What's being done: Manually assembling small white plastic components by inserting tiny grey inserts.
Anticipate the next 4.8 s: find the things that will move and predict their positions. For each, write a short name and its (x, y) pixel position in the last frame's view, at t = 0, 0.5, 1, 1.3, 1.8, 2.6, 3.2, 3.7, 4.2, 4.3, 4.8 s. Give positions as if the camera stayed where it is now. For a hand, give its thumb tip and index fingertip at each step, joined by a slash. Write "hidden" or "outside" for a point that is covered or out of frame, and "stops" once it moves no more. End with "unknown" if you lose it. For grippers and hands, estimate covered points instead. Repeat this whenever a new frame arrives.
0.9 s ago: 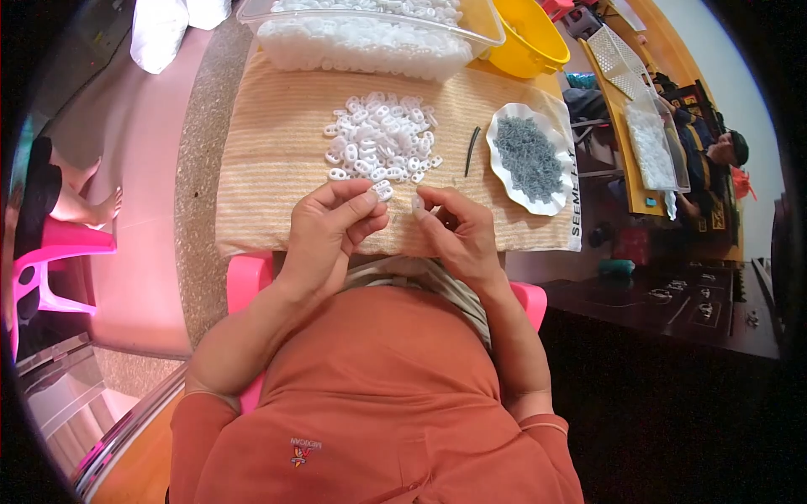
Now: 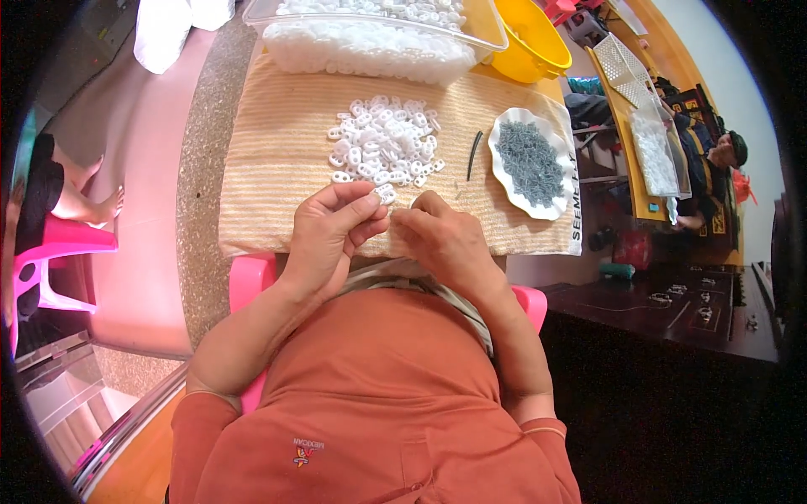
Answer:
small white plastic two-hole piece: (385, 194) (387, 195) (412, 228) (413, 231) stops
left hand: (370, 199)/(369, 188) (376, 203)/(376, 194) (399, 228)/(404, 219) (403, 232)/(408, 223) (405, 235)/(409, 226) (408, 238)/(413, 230) stops
right hand: (414, 234)/(405, 218) (422, 230)/(422, 223) (424, 229)/(424, 232) (428, 229)/(424, 237) (431, 229)/(425, 239) (430, 232)/(425, 244) (423, 237)/(421, 244) (426, 233)/(421, 239) (427, 235)/(423, 243) stops

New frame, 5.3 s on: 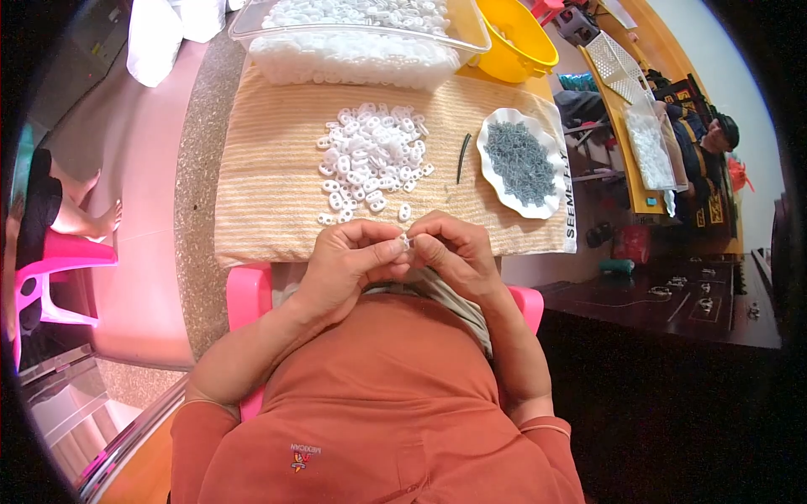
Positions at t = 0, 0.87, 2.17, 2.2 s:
small white plastic two-hole shell: (403, 213) hidden (408, 230) (408, 230)
right hand: (420, 238)/(413, 240) (406, 226)/(404, 214) (411, 242)/(405, 216) (412, 242)/(407, 215)

